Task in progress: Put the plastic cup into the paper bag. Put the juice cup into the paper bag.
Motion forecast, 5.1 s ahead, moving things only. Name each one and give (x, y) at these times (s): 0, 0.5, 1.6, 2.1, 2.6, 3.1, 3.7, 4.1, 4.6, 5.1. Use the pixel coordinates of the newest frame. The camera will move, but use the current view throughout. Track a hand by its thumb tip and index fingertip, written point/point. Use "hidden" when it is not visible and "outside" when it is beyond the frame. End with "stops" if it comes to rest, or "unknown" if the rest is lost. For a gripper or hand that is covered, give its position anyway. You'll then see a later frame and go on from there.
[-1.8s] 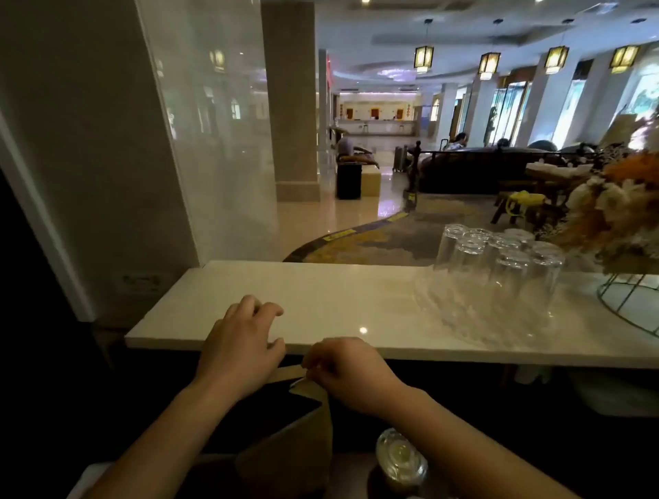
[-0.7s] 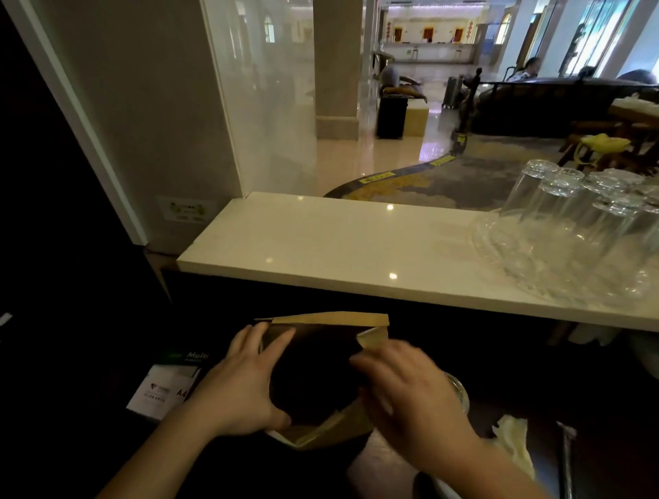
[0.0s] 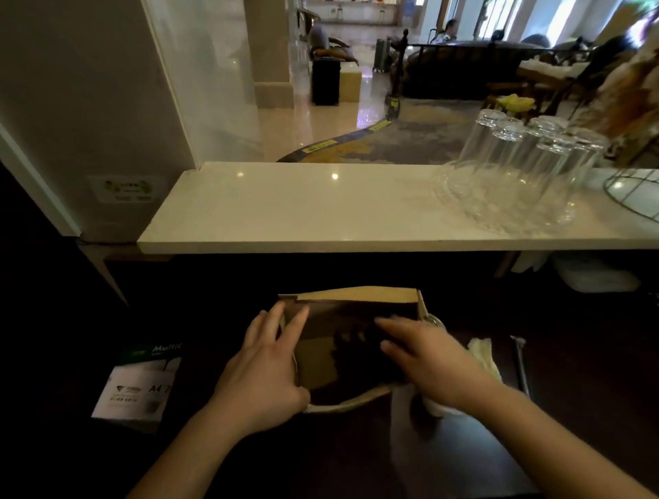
brown paper bag: (350, 350) (362, 357) (358, 369) (359, 370) (348, 370) (347, 371) (349, 370) (352, 368) (357, 365) (357, 363)
clear lidded plastic cup: (439, 405) (439, 405) (454, 374) (477, 336) (345, 366) (338, 368) (330, 371) stops
lidded cup of orange juice: (433, 325) (433, 325) (433, 325) (433, 325) (433, 325) (433, 325) (433, 325) (433, 325) (433, 325) (417, 331)
left hand: (310, 389)/(303, 299) (340, 403)/(304, 305) (339, 422)/(306, 306) (337, 425)/(304, 308) (333, 424)/(302, 308) (333, 430)/(305, 314) (332, 430)/(303, 314) (334, 426)/(303, 308) (335, 424)/(306, 304) (337, 422)/(310, 305)
right hand: (378, 340)/(367, 313) (419, 312)/(407, 305) (448, 398)/(455, 336) (465, 366)/(466, 283) (343, 401)/(323, 315) (324, 395)/(303, 345) (320, 391)/(295, 339) (321, 349)/(320, 334) (418, 334)/(420, 295) (412, 351)/(412, 305)

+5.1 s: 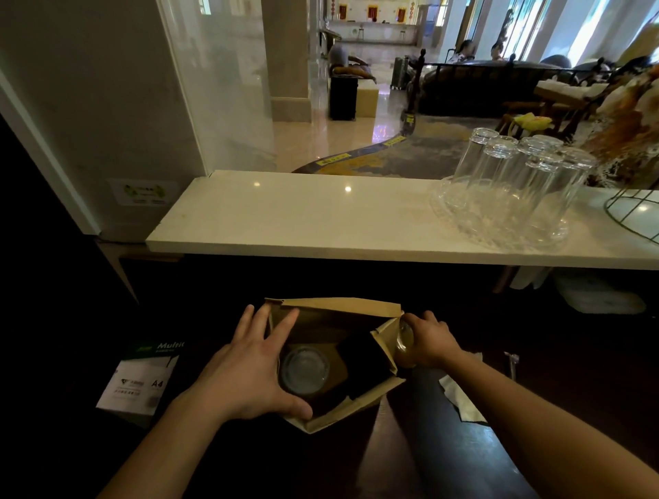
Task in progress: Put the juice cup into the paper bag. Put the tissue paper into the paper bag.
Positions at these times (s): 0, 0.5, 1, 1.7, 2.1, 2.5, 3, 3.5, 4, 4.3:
brown paper bag: (335, 360) (335, 361) (340, 359) (350, 359) (353, 359) (344, 357) stops
lidded cup of orange juice: (405, 339) (413, 279) (337, 353) (346, 365) (348, 366) (358, 366) stops
crumpled white tissue: (463, 396) (463, 396) (463, 396) (463, 396) (463, 396) (463, 396) (463, 396) (482, 386) (478, 366) (474, 325)
left hand: (311, 414)/(295, 303) (315, 414)/(298, 302) (319, 412)/(305, 301) (333, 412)/(317, 302) (337, 411)/(320, 300) (330, 410)/(315, 301) (334, 395)/(310, 298) (339, 402)/(313, 298) (334, 408)/(310, 300) (334, 401)/(311, 297)
right hand: (399, 357)/(402, 313) (407, 312)/(406, 232) (337, 379)/(328, 322) (354, 391)/(342, 338) (351, 394)/(343, 341) (339, 347)/(329, 333) (450, 332)/(448, 330) (469, 384)/(478, 382) (463, 367)/(467, 365) (457, 324)/(453, 307)

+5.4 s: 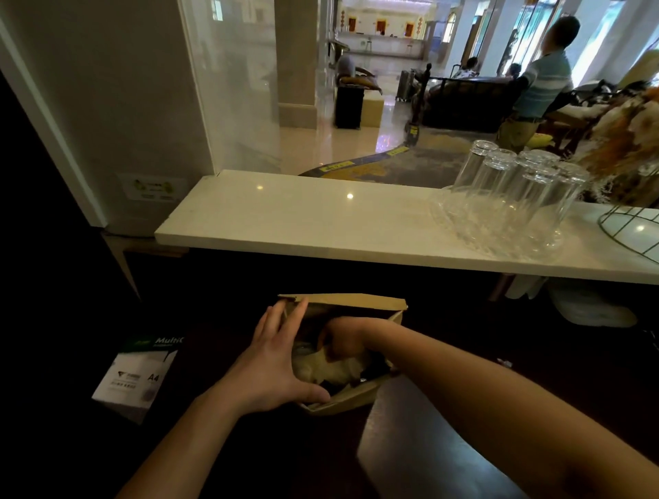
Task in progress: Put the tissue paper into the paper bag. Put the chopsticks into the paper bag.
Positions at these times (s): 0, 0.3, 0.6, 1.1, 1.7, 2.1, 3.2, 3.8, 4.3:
wrapped dark chopsticks: (505, 364) (505, 364) (505, 364) (505, 364) (505, 364) (536, 418) (512, 245) (327, 341) (315, 364)
left hand: (330, 397)/(304, 294) (331, 400)/(308, 296) (330, 401)/(308, 298) (335, 393)/(308, 294) (348, 378)/(312, 290) (357, 388)/(316, 291) (354, 390)/(316, 292) (324, 377)/(298, 297) (319, 377)/(294, 296)
right hand: (329, 355)/(320, 344) (331, 351)/(326, 342) (335, 353)/(328, 342) (335, 328)/(323, 317) (481, 374)/(481, 371) (494, 422)/(516, 433) (444, 272)/(443, 253) (366, 339)/(347, 332) (348, 345)/(341, 340)

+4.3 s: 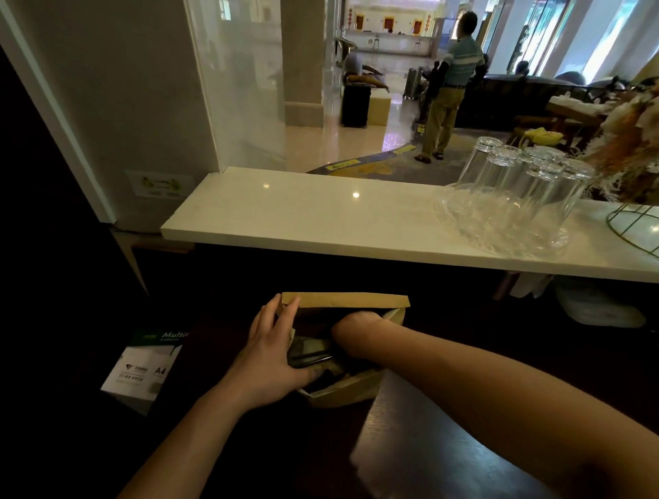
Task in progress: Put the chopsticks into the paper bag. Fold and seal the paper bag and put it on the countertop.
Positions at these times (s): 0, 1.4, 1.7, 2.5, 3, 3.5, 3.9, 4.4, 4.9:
wrapped dark chopsticks: (314, 357) (330, 346) (330, 346) hidden hidden hidden hidden hidden hidden
left hand: (319, 370)/(295, 291) (304, 383)/(282, 330) (300, 367)/(284, 331) (294, 322)/(265, 285) (292, 319)/(284, 296) (287, 319)/(282, 305) (288, 310)/(287, 298) (282, 315)/(284, 300) (295, 306)/(299, 301)
right hand: (349, 340)/(341, 335) (427, 357)/(416, 333) (391, 377)/(398, 338) (385, 339)/(384, 335) (388, 327)/(388, 311) (387, 331)/(393, 300) (393, 311)/(391, 309) (389, 313)/(389, 310) (378, 312)/(376, 300)

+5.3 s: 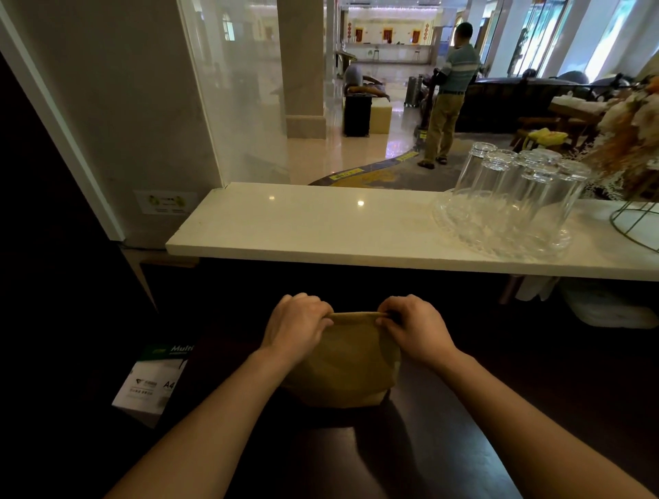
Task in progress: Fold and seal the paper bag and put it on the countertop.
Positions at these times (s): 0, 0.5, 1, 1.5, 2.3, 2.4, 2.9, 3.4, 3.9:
left hand: (337, 312)/(338, 307) (351, 310)/(350, 313) (317, 310)/(320, 311) (314, 313)/(316, 311) (361, 308)/(359, 303) (367, 307)/(362, 306) (308, 311)/(310, 307) (299, 316)/(301, 316) (290, 321)/(302, 317)
right hand: (378, 317)/(376, 310) (352, 316)/(353, 315) (339, 317)/(340, 311) (313, 318)/(316, 313) (375, 309)/(376, 308) (370, 311)/(371, 307) (372, 311)/(368, 309) (298, 315)/(304, 315) (372, 312)/(369, 311)

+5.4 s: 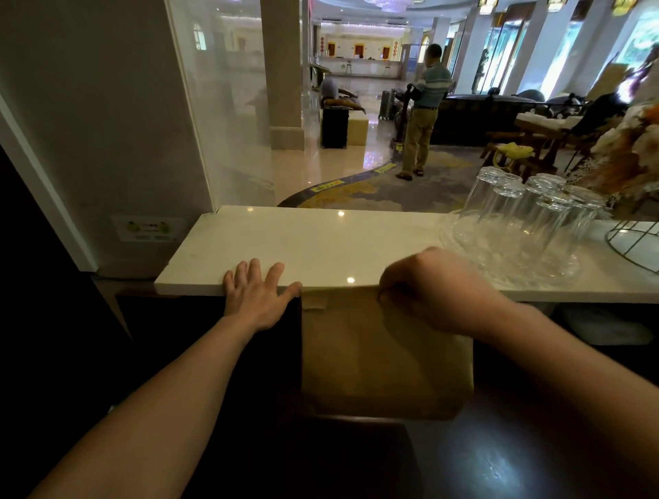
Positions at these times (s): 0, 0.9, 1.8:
brown paper bag: (385, 352) (362, 205) (360, 210)
left hand: (295, 281)/(279, 264) (290, 267)/(275, 253) (291, 268)/(274, 254)
right hand: (386, 290)/(372, 290) (365, 148)/(362, 143) (367, 167)/(358, 133)

